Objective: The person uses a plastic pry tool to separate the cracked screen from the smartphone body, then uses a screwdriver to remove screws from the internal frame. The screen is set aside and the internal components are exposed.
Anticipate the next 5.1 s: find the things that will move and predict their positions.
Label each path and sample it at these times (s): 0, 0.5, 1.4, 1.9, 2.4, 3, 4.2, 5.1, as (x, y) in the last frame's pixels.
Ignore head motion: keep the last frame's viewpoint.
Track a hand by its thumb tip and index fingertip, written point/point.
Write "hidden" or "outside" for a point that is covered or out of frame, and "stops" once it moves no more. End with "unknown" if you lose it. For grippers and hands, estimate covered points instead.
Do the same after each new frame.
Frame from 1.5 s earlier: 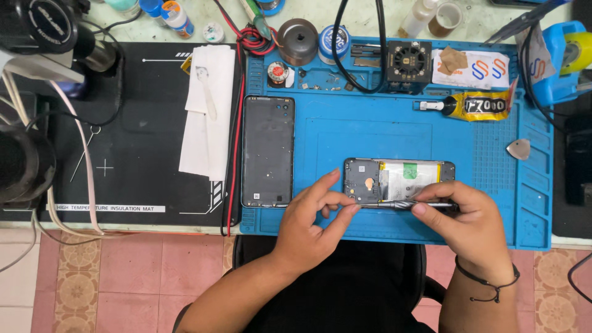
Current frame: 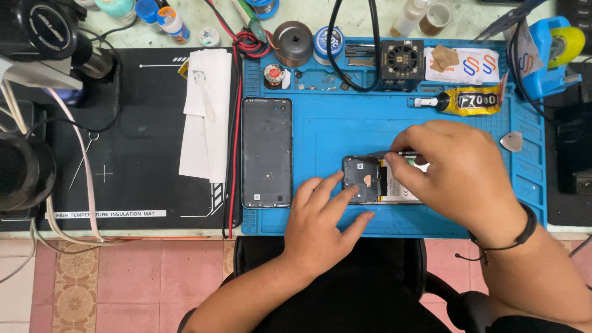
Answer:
silver precision screwdriver: (407, 154) hidden hidden hidden hidden hidden (418, 169) (415, 174)
left hand: (368, 216)/(353, 187) (366, 217)/(351, 193) (365, 219)/(350, 194) (365, 220)/(351, 195) (366, 219)/(351, 194) (367, 220)/(352, 194) (363, 217)/(349, 196) (350, 173)/(343, 145)
right hand: (388, 159)/(399, 151) (373, 155)/(384, 146) (367, 156)/(379, 147) (362, 158)/(377, 148) (359, 166)/(365, 143) (367, 164)/(356, 140) (429, 166)/(430, 162) (426, 169)/(430, 165)

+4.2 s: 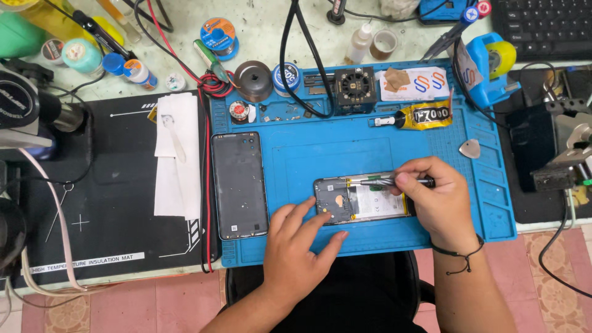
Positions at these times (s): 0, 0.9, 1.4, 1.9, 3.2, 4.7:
silver precision screwdriver: (390, 182) (388, 188) (391, 182) (436, 176) (438, 182) (438, 182)
black plastic motherboard cover: (333, 201) (333, 201) (333, 201) (333, 201) (331, 201) (338, 236)
left hand: (342, 235)/(327, 216) (323, 195)/(312, 169) (249, 188)/(217, 156) (330, 235)/(287, 179) (337, 230)/(308, 182) (322, 262)/(312, 233)
right hand: (401, 178)/(402, 174) (398, 181)/(401, 177) (406, 174)/(410, 172) (446, 192)/(445, 180) (391, 222)/(348, 216) (367, 243)/(367, 222)

